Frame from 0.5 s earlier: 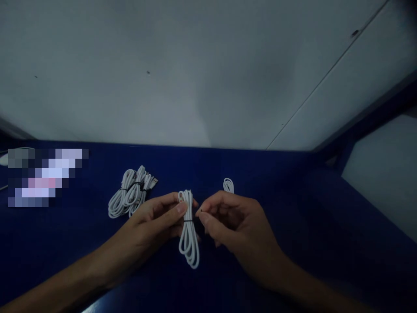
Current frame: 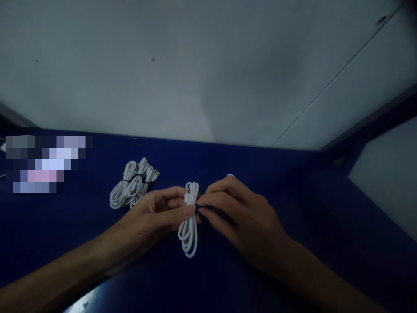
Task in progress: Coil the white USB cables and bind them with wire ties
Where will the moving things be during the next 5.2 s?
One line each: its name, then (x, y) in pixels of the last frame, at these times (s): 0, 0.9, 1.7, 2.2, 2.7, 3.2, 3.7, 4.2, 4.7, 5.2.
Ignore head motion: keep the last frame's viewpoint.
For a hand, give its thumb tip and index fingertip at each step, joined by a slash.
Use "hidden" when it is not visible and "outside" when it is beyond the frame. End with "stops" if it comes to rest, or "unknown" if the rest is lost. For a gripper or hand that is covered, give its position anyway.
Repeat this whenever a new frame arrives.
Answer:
coiled white USB cable: (189, 217) (189, 204) (191, 206) (190, 206) (193, 206) (189, 201) (200, 215) (194, 220) (191, 208) (194, 204)
black wire tie: (197, 207) (196, 197) (199, 209) (199, 204) (203, 206) (207, 208) (211, 211) (203, 223) (199, 210) (201, 209)
left hand: (196, 209)/(200, 209) (190, 198)/(197, 192) (201, 214)/(196, 193) (195, 212)/(193, 192) (196, 213)/(203, 203) (195, 208)/(188, 191) (197, 224)/(210, 214) (200, 226)/(203, 209) (194, 209)/(193, 193) (198, 213)/(197, 193)
right hand: (204, 207)/(197, 206) (220, 188)/(214, 193) (199, 211)/(205, 216) (200, 207)/(202, 212) (194, 205)/(194, 217) (207, 202)/(205, 201) (203, 216)/(203, 220) (206, 229)/(207, 225) (203, 218)/(212, 224) (211, 207)/(209, 222)

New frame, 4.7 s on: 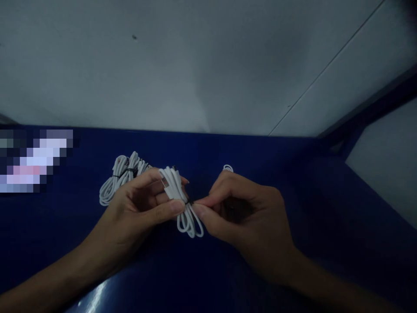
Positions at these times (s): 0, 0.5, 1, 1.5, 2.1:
coiled white USB cable: (182, 202) (184, 197) (198, 220) (178, 199) (179, 204)
left hand: (185, 202)/(184, 185) (189, 206)/(187, 186) (194, 223)/(211, 216) (185, 203)/(185, 185) (186, 206)/(183, 186)
right hand: (194, 212)/(204, 218) (204, 200)/(202, 216) (196, 219)/(205, 222) (193, 209)/(200, 212) (198, 201)/(196, 210)

